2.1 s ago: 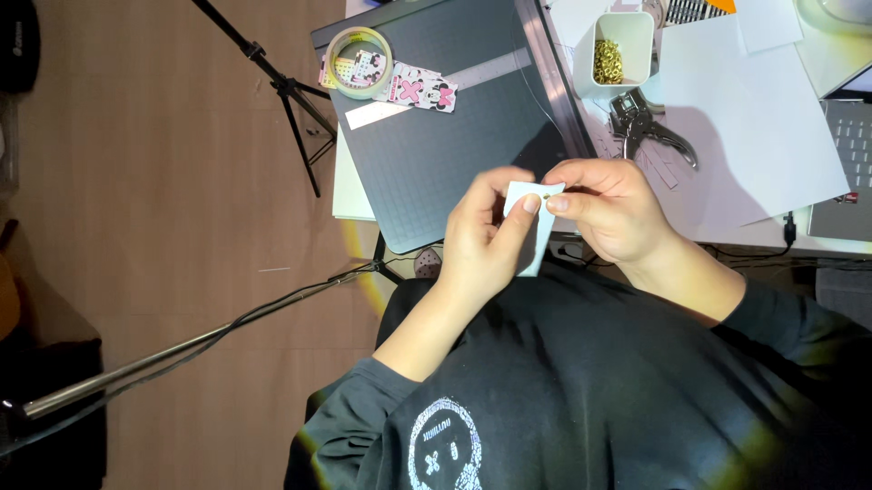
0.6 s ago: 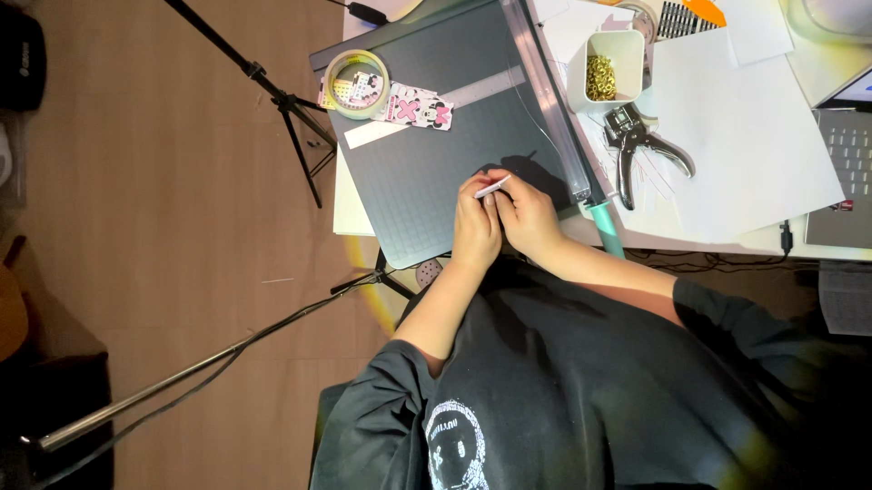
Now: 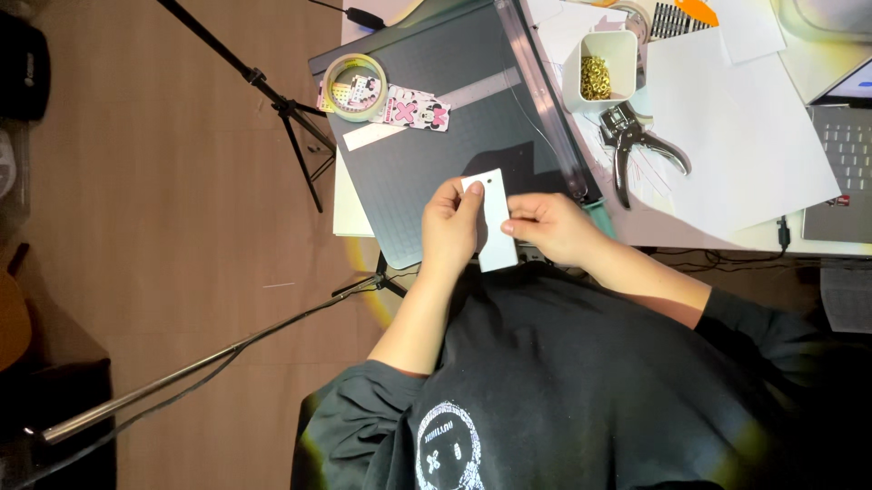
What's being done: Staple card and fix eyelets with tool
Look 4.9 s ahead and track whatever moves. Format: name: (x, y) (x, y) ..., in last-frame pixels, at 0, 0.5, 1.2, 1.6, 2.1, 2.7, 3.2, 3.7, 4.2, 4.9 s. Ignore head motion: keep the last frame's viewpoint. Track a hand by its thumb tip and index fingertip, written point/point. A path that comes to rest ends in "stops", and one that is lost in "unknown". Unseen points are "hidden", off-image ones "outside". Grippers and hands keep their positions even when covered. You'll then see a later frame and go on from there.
stack of white cards: (492, 220) (514, 242) (500, 246) (494, 254) (543, 260) (521, 263) (513, 248) (509, 253) (462, 231) (459, 250)
metal eyelet pliers: (632, 139) (632, 139) (630, 139) (633, 157) (596, 218) (561, 240) (552, 235) (545, 238) (540, 232) (553, 250)
left hand: (476, 185)/(481, 189) (507, 204)/(510, 211) (501, 206)/(502, 212) (494, 215)/(498, 218) (557, 239)/(555, 234) (539, 239)/(539, 232) (523, 212)/(525, 202) (511, 207)/(520, 209) (468, 193)/(470, 191) (486, 219)/(496, 196)
right hand: (499, 228)/(490, 212) (530, 207)/(525, 200) (619, 143)/(638, 125) (605, 173)/(649, 142) (585, 254)/(598, 187) (549, 265)/(540, 219) (546, 233)/(542, 205) (647, 229)/(522, 226) (594, 292)/(526, 212) (624, 281)/(536, 226)

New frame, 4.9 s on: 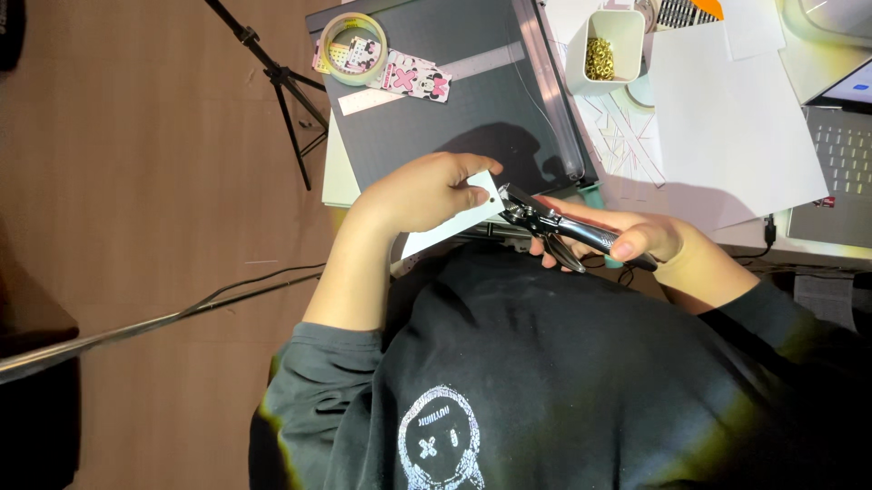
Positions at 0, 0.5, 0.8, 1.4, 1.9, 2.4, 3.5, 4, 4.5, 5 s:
stack of white cards: (451, 222) (457, 231) (454, 224) (449, 141) (437, 142) (439, 129) (431, 166) (438, 165) (444, 111) (439, 91)
metal eyelet pliers: (548, 223) (554, 241) (558, 233) (551, 207) (540, 224) (534, 228) (553, 256) (556, 253) (548, 211) (531, 219)
left hand: (481, 190)/(492, 169) (493, 211)/(503, 189) (495, 198)/(507, 178) (425, 162)/(444, 97) (439, 98)/(463, 96) (489, 159)/(440, 69) (486, 215)/(449, 114) (493, 213)/(470, 114) (503, 154)/(483, 89) (525, 146)/(509, 114)
right hand: (615, 260)/(530, 205) (624, 269)/(533, 222) (626, 257)/(536, 214) (610, 256)/(537, 176) (619, 247)/(516, 248) (619, 258)/(519, 214) (654, 273)/(541, 226) (654, 267)/(551, 232) (624, 251)/(542, 201) (560, 273)/(517, 203)

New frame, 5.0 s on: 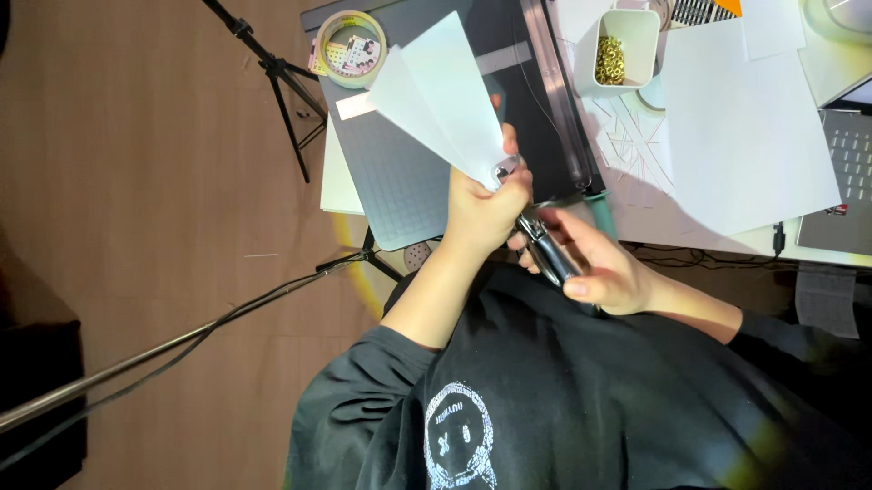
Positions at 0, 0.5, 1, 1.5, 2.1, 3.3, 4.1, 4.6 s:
stack of white cards: (443, 103) (450, 129) (444, 132) (442, 135) (423, 146) (412, 148) (471, 182) (472, 192)
metal eyelet pliers: (537, 235) (540, 220) (535, 221) (518, 223) (511, 195) (491, 181) (489, 155) (489, 155)
left hand: (532, 162)/(516, 129) (494, 131)/(496, 125) (480, 150)/(486, 126) (485, 158)/(490, 137) (459, 140)/(456, 133) (443, 146)/(450, 130) (488, 189)/(490, 154) (450, 198)/(455, 187)
right hand: (566, 295)/(522, 217) (615, 288)/(522, 235) (642, 267)/(521, 248) (622, 262)/(521, 231) (620, 222)/(506, 243) (485, 208)/(508, 153) (473, 189)/(476, 177) (472, 188)/(464, 184)

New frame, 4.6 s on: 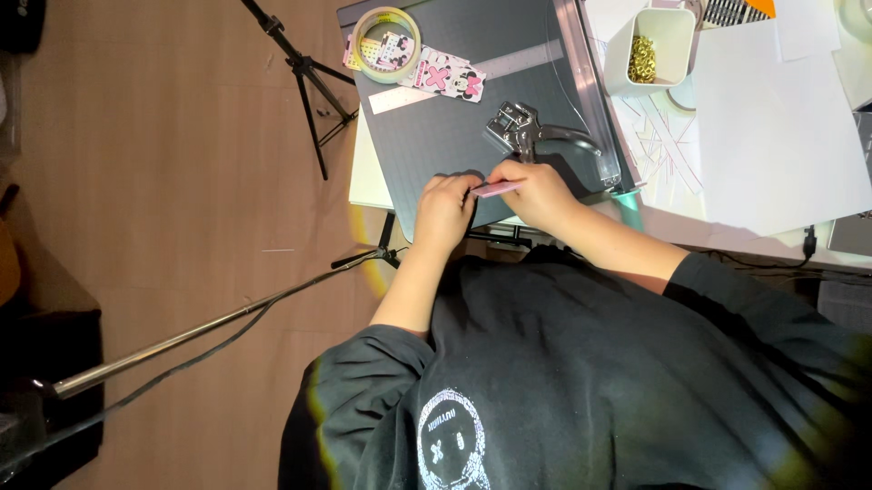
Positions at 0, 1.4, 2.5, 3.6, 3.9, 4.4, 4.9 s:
stack of white cards: (497, 189) (508, 129) (434, 94) (460, 81) (463, 83) (462, 89) (491, 99)
metal eyelet pliers: (530, 136) (530, 136) (535, 167) (538, 201) (541, 199) (532, 208) (537, 222)
left hand: (474, 195)/(480, 184) (517, 199)/(518, 197) (461, 153)/(456, 143) (491, 144)/(483, 134) (492, 142)/(486, 134) (491, 143)/(486, 137) (514, 159)/(509, 152)
right hand: (498, 185)/(490, 181) (527, 200)/(536, 146) (536, 196)/(541, 149) (607, 219)/(545, 208) (617, 212)/(541, 201) (609, 230)/(539, 161) (583, 268)/(535, 177)

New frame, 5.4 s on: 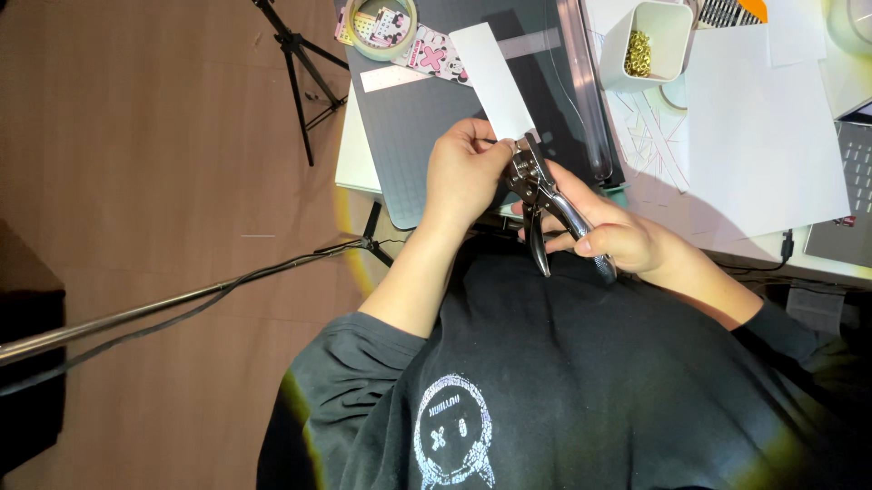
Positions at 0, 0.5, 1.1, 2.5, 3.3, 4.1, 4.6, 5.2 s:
stack of white cards: (493, 84) (508, 89) (512, 86) (526, 96) (516, 110) (502, 102) (513, 99) (490, 114)
metal eyelet pliers: (541, 192) (547, 203) (546, 201) (547, 209) (551, 208) (551, 199) (543, 205) (544, 216)
left hand: (507, 146)/(504, 139) (520, 154)/(514, 148) (520, 152)/(518, 146) (528, 164)/(527, 157) (523, 171)/(521, 165) (520, 159)/(517, 152) (575, 215)/(548, 186) (516, 117)/(519, 78)
right hand: (579, 256)/(530, 164) (543, 210)/(536, 180) (551, 194)/(540, 177) (547, 176)/(551, 173) (584, 257)/(522, 223) (579, 242)/(562, 255) (564, 253)/(547, 229) (565, 264)/(528, 223)

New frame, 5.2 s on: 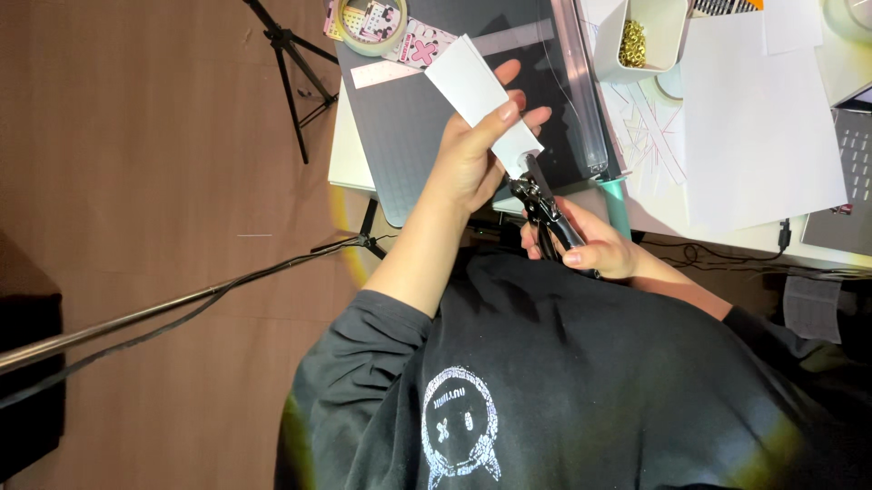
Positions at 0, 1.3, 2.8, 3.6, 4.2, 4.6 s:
stack of white cards: (485, 105) (494, 113) (493, 86) (487, 94) (485, 104) (491, 102)
metal eyelet pliers: (542, 208) (536, 220) (530, 202) (520, 213) (521, 214) (529, 209)
left hand: (512, 107)/(514, 67) (521, 100)/(522, 107) (467, 55)/(471, 31) (487, 106)/(533, 123) (476, 122)/(528, 118) (561, 237)/(529, 209)
right hand: (565, 257)/(526, 216) (540, 274)/(525, 233) (533, 255)/(511, 228) (522, 266)/(509, 245) (522, 268)/(511, 248) (522, 258)/(511, 235)

